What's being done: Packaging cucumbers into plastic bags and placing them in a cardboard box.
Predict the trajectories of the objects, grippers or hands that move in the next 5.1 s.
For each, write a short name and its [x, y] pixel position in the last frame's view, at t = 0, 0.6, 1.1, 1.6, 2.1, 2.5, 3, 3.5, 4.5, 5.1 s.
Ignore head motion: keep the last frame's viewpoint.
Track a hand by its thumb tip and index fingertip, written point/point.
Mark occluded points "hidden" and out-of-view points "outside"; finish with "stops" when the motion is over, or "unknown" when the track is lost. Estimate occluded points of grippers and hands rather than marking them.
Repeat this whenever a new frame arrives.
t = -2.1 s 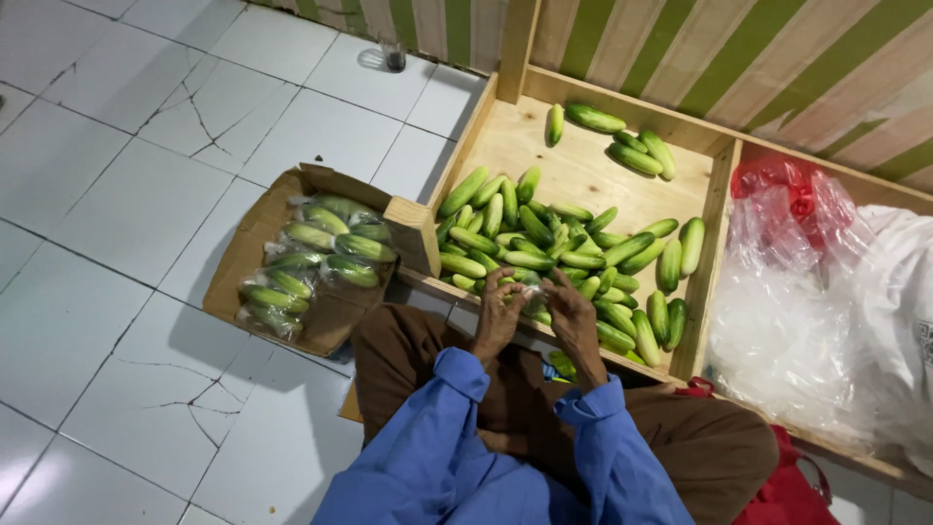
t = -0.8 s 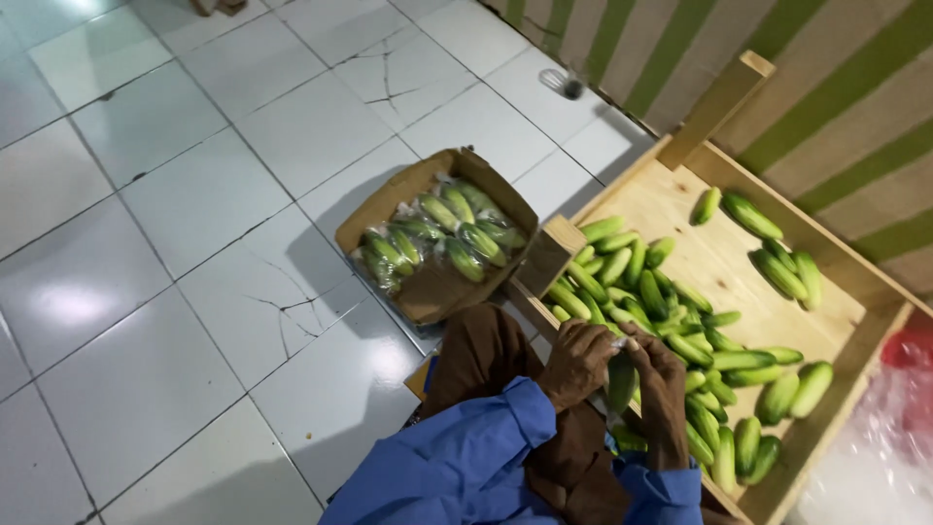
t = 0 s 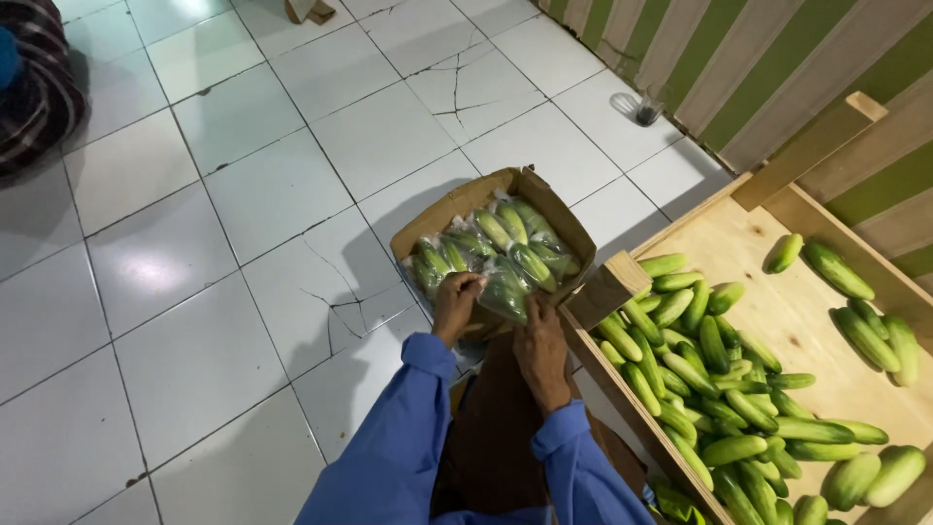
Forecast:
left hand: [484, 280]/[483, 281] [476, 279]/[482, 277] [470, 289]/[476, 292] [466, 285]/[472, 279] [464, 291]/[470, 288] [468, 288]/[470, 286] [473, 289]/[471, 278] [614, 358]/[622, 355] [734, 455]/[742, 430] [734, 457]/[748, 426]
right hand: [516, 327]/[527, 294] [501, 335]/[511, 330] [484, 332]/[502, 336] [489, 333]/[503, 336] [495, 328]/[507, 329] [497, 336]/[512, 338] [508, 324]/[517, 326] [562, 400]/[573, 378] [741, 460]/[772, 424] [741, 458]/[769, 423]

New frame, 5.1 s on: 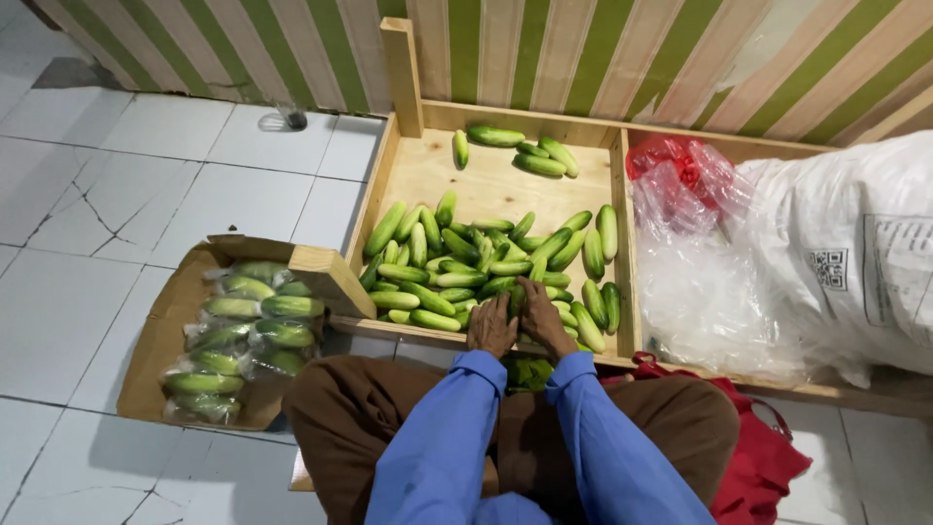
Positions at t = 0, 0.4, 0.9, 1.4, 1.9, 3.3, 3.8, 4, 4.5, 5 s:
light green cucumber: [515, 300] [521, 304] [519, 313] [502, 305] [476, 319] [496, 373] [496, 384] [483, 365] [487, 374] [514, 393]
yellow-green cloth: [528, 373] [528, 373] [528, 373] [522, 382] [513, 380] [521, 346] [523, 353] [482, 424] [479, 432] [538, 338]
left hand: [517, 319]/[508, 292] [522, 321]/[509, 295] [520, 328]/[512, 306] [505, 314]/[491, 300] [468, 306]/[479, 312] [483, 344]/[495, 331] [489, 350]/[501, 341] [476, 343]/[481, 337] [473, 351]/[488, 351] [499, 372]/[508, 343]
right hand: [523, 314]/[516, 278] [521, 311]/[521, 286] [528, 321]/[535, 292] [512, 388]/[543, 392] [530, 386]/[528, 363] [529, 363]/[533, 341] [528, 368]/[537, 347] [498, 432]/[499, 409] [488, 446]/[494, 426] [549, 358]/[565, 336]

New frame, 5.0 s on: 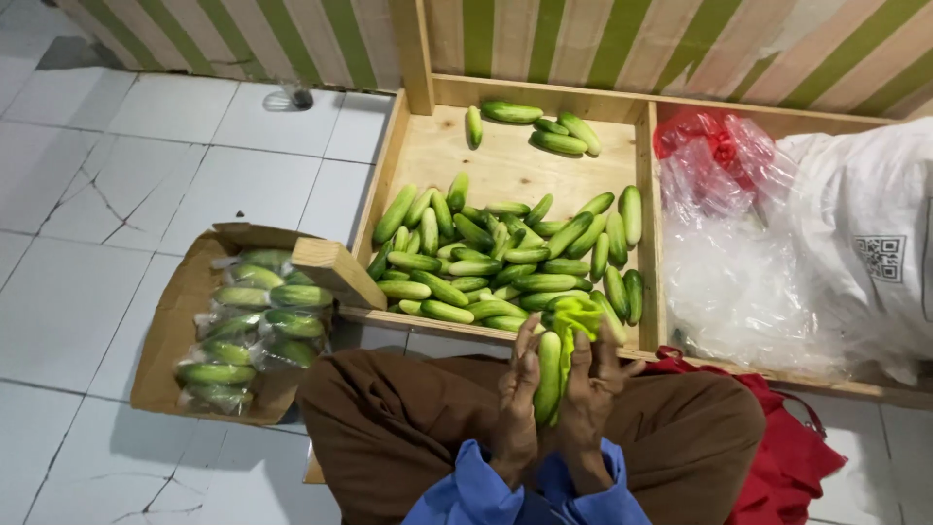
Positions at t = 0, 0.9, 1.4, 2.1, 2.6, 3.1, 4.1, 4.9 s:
light green cucumber: [548, 376] [486, 314] [560, 290] [691, 288] [699, 303] [697, 303] hidden hidden
yellow-green cloth: [573, 319] [521, 362] [535, 372] stops
small clear plastic bag: hidden hidden hidden hidden hidden [830, 303] [620, 322] [524, 313]
left hand: [533, 355]/[541, 324] [465, 295]/[502, 309] [568, 275]/[571, 290] [712, 282]/[699, 291] [720, 299]/[707, 309] [720, 298]/[706, 307] [552, 283]/[615, 306] [534, 324]/[531, 310]
right hand: [584, 340]/[600, 317] [521, 372]/[533, 355] [640, 322]/[643, 306] [763, 295]/[801, 297] [788, 306]/[792, 310] [829, 300]/[833, 293] [667, 293]/[658, 282] [532, 330]/[529, 321]

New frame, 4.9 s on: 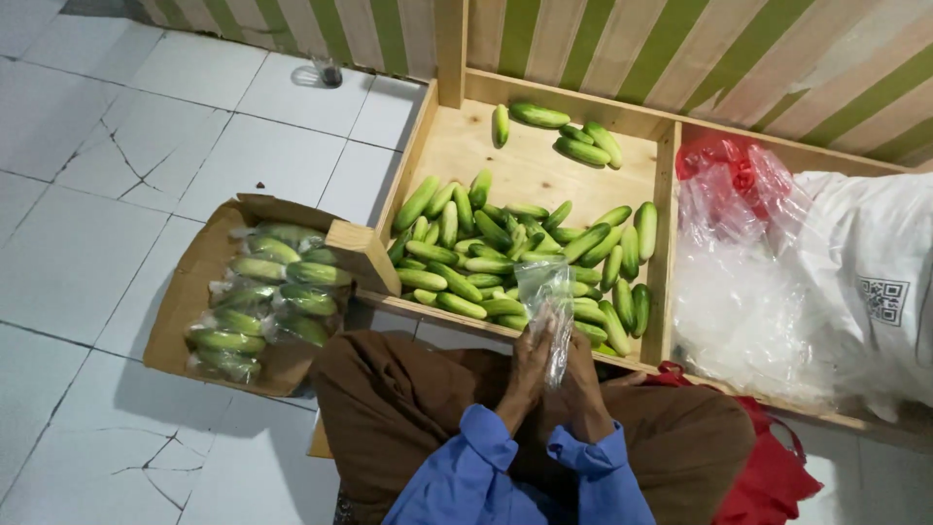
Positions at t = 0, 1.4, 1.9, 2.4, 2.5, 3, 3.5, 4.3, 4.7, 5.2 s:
light green cucumber: hidden [573, 338] [569, 339] [573, 329] [559, 336] [556, 318] [556, 303] [548, 305] [548, 305] [553, 319]
small clear plastic bag: [545, 306] [524, 307] [516, 301] [508, 297] [508, 296] [522, 285] [550, 299] [552, 298] [551, 300] [552, 311]
left hand: [555, 317]/[551, 304] [547, 348]/[497, 314] [509, 333]/[516, 320] [509, 317]/[512, 310] [513, 311]/[515, 303] [540, 300]/[545, 297] [536, 280]/[543, 285] [537, 287]/[535, 280] [536, 285]/[535, 281] [537, 296]/[536, 281]
right hand: [553, 323]/[550, 315] [551, 330]/[565, 336] [545, 336]/[567, 332] [570, 341]/[581, 317] [557, 343]/[569, 312] [553, 331]/[552, 306] [554, 322]/[555, 313] [585, 294]/[587, 274] [578, 293]/[582, 284] [577, 297]/[578, 287]

